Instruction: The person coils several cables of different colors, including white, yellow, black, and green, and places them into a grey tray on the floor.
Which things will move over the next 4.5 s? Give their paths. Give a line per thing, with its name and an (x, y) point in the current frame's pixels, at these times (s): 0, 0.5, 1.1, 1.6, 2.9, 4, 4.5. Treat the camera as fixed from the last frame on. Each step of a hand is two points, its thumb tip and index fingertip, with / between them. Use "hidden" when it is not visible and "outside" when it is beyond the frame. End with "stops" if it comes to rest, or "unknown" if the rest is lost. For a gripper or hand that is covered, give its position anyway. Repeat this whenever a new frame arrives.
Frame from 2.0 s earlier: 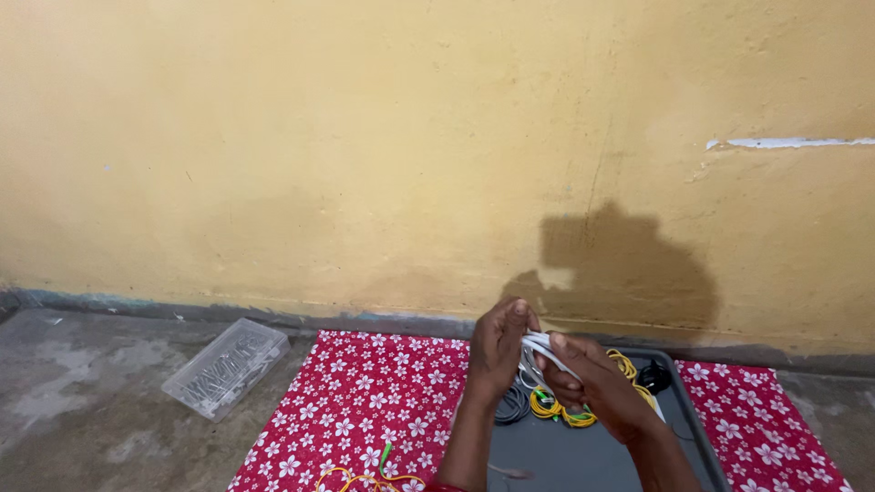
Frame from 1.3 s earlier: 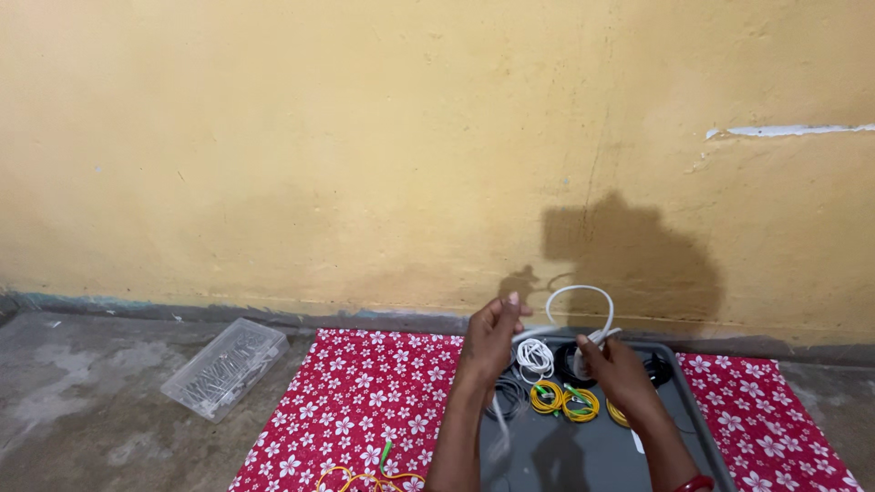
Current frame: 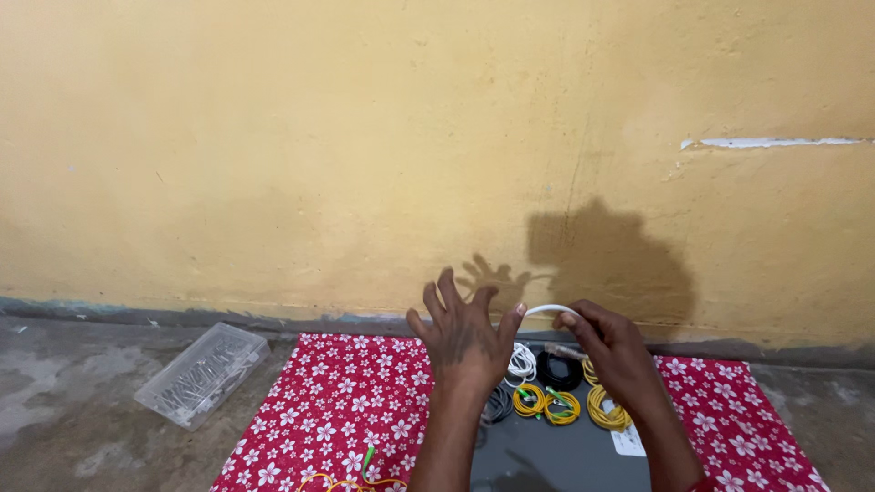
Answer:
greyish-white network cable: (539, 309) (537, 302) (530, 327) (538, 289) (555, 320) (561, 292) (596, 261)
left hand: (520, 308)/(491, 293) (525, 299)/(526, 308) (547, 334)/(526, 344) (515, 286)/(517, 305) (521, 328)/(513, 339) (526, 275)/(555, 283) (555, 301)/(578, 308)
right hand: (568, 316)/(560, 326) (569, 321)/(570, 331) (562, 329)/(550, 345) (586, 319)/(553, 337) (564, 309)/(556, 289) (584, 291)/(536, 278) (602, 267)/(581, 232)

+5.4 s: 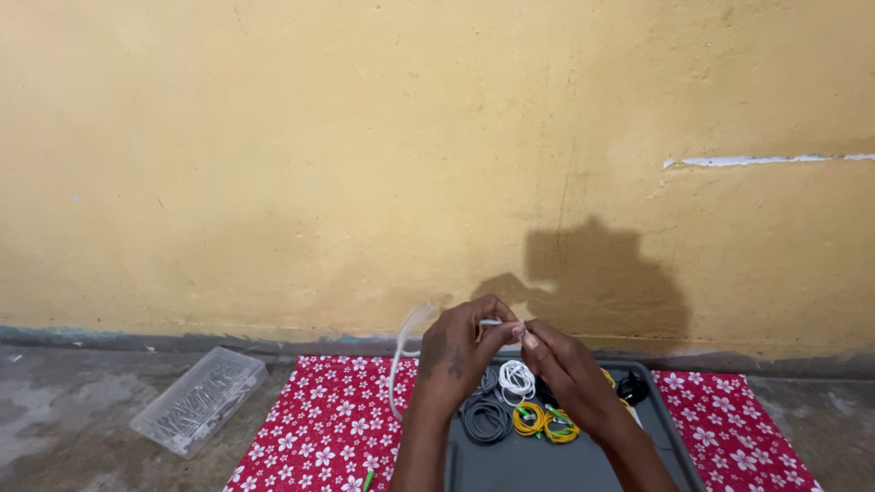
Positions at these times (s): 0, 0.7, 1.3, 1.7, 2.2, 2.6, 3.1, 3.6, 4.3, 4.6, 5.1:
greyish-white network cable: (500, 324) (540, 312) (562, 292) (538, 275) (538, 294) (530, 357) (514, 353) (568, 306) (565, 322) (564, 323) (602, 288)
left hand: (521, 326)/(507, 330) (514, 298)/(538, 309) (509, 309)/(550, 319) (522, 305)/(541, 292) (537, 338)/(535, 370) (511, 376)/(512, 372) (491, 345)/(499, 336) (418, 323)/(441, 314) (533, 314)/(544, 299) (539, 323)/(555, 319) (579, 351)/(585, 353)
right hand: (527, 337)/(522, 354) (568, 313)/(523, 323) (576, 292)/(543, 269) (527, 289)/(518, 260) (530, 308)/(539, 299) (530, 363)/(537, 364) (527, 350)/(519, 379) (642, 318)/(621, 333) (585, 310)/(563, 341) (603, 304)/(567, 330) (635, 278)/(596, 284)

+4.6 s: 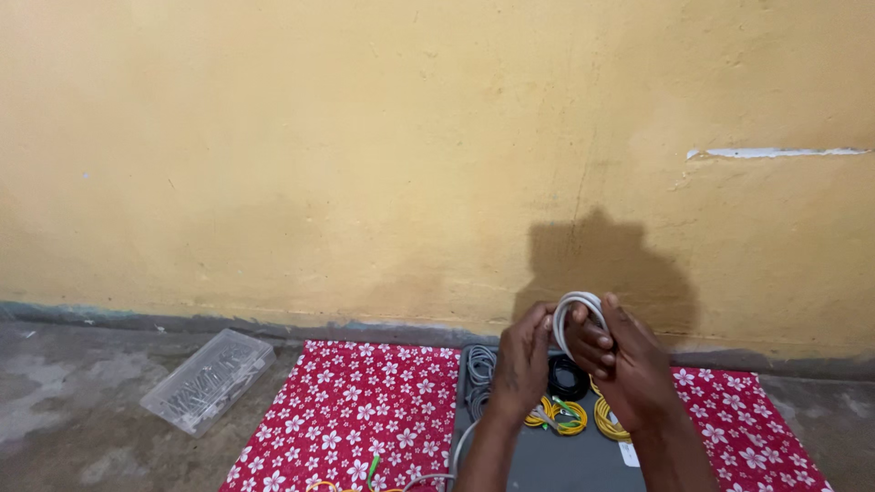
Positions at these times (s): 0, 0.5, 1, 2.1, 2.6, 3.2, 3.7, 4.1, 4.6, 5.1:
greyish-white network cable: (574, 314) (614, 280) (550, 321) (541, 331) (572, 295) (558, 286) (530, 336) (520, 352) (528, 347) (541, 326)
left hand: (549, 314)/(566, 311) (588, 343)/(595, 345) (555, 351)/(546, 351) (514, 305)/(532, 332) (538, 322)/(568, 329) (539, 332)/(540, 330) (546, 329)/(540, 327) (537, 317)/(522, 322) (504, 301)/(525, 333) (505, 330)/(538, 339)
right hand: (615, 296)/(578, 322) (649, 271)/(608, 277) (558, 319)/(547, 328) (583, 310)/(536, 340) (618, 288)/(562, 285) (549, 290)/(550, 296) (541, 324)/(521, 331) (527, 344)/(521, 373) (544, 334)/(523, 365) (580, 316)/(532, 322)

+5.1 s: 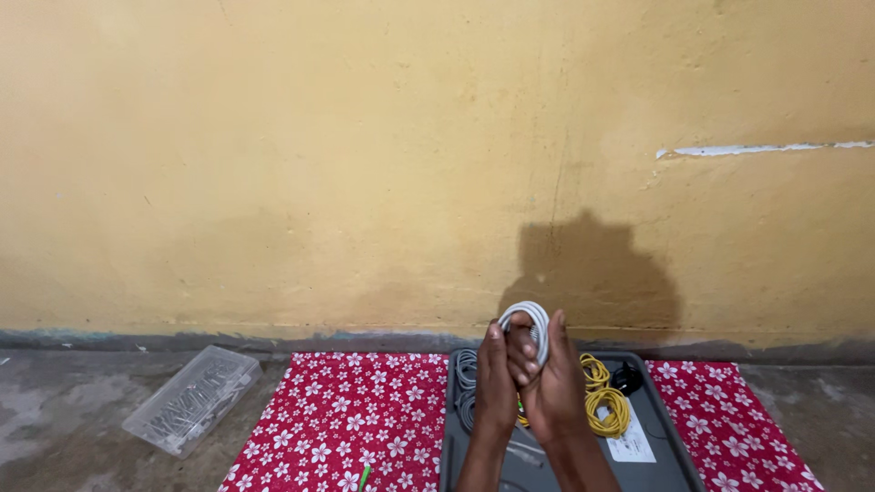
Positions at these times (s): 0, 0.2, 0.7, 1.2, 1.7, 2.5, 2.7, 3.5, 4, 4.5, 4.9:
greyish-white network cable: (528, 325) (529, 326) (538, 296) (522, 327) (508, 358) (524, 331) (524, 336) (560, 333) (558, 334) (535, 345) (530, 348)
left hand: (492, 330)/(525, 338) (486, 331)/(519, 350) (518, 333)/(528, 347) (526, 345)/(524, 340) (499, 316)/(492, 325) (487, 323)/(520, 323) (493, 327)/(521, 333) (562, 367)/(555, 357) (552, 397)/(554, 379) (493, 356)/(498, 363) (449, 355)/(460, 351)
right hand: (564, 313)/(518, 321) (560, 314)/(512, 311) (525, 305)/(527, 291) (525, 334)/(517, 340) (498, 361)/(500, 381) (552, 319)/(514, 327) (551, 320)/(512, 324) (606, 312)/(559, 309) (579, 313)/(558, 302) (562, 320)/(530, 320) (574, 339)/(556, 333)

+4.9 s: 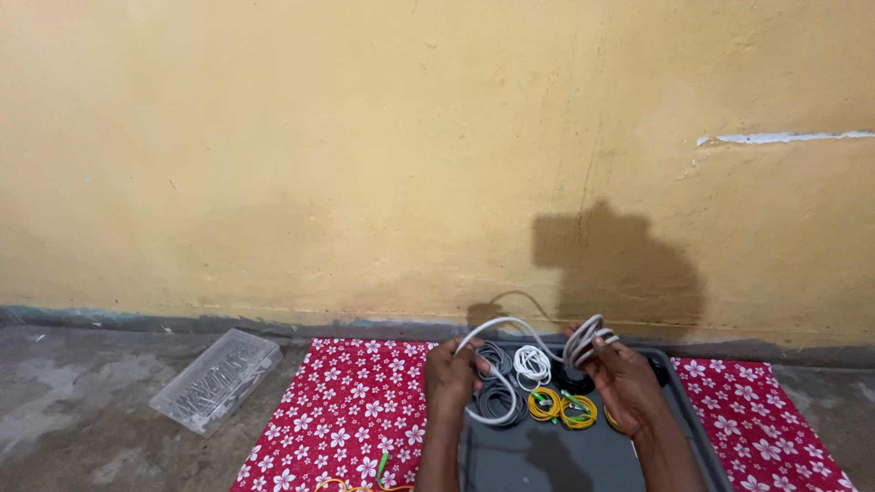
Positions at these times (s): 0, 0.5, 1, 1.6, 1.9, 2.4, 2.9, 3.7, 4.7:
greyish-white network cable: (554, 344) (532, 338) (539, 378) (526, 373) (510, 359) (537, 292) (577, 237) (580, 294) (566, 291)
left hand: (471, 348)/(482, 345) (441, 321)/(453, 310) (493, 324)/(509, 316) (485, 306)/(503, 296) (444, 294)/(458, 283) (546, 291)/(534, 286) (536, 251)/(528, 282) (560, 307)/(538, 305) (537, 271)/(548, 287)
right hand: (600, 337)/(581, 330) (610, 378)/(589, 389) (587, 383)/(591, 385) (543, 390)/(528, 364) (552, 373)/(566, 361) (569, 306)/(573, 315) (632, 255)/(605, 255) (588, 294)/(581, 269) (602, 289)/(549, 281)

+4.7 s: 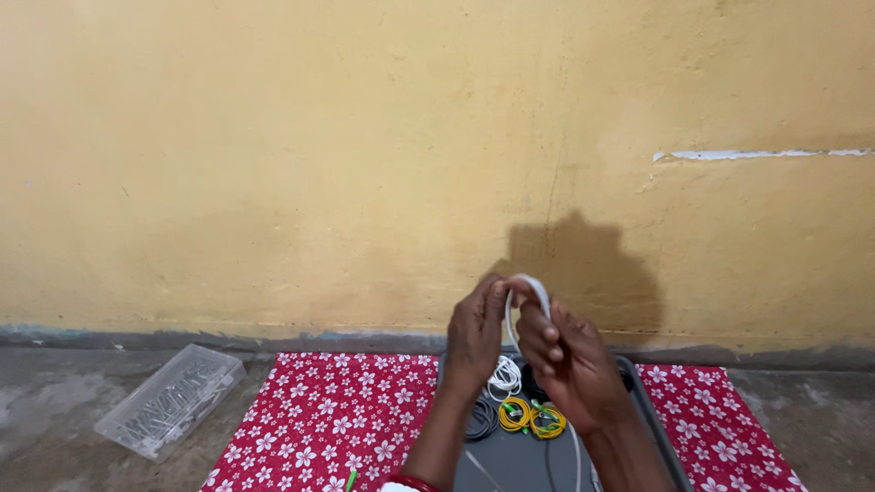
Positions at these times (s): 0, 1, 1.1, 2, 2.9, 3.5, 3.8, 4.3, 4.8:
greyish-white network cable: (529, 301) (511, 304) (502, 309) (511, 310) (570, 280) (514, 320) (507, 325) (510, 327) (506, 316)
left hand: (502, 281)/(513, 297) (496, 305)/(492, 310) (489, 299)/(485, 298) (491, 283)/(514, 285) (545, 332)/(558, 321) (507, 310)/(507, 312) (497, 297)/(492, 300) (481, 292)/(499, 316) (471, 295)/(498, 312)
right hand: (562, 299)/(513, 291) (520, 307)/(509, 287) (513, 313)/(490, 300) (539, 302)/(500, 301) (572, 277)/(565, 247) (519, 336)/(517, 304) (517, 342)/(492, 328) (542, 324)/(497, 320) (538, 319)/(494, 315)

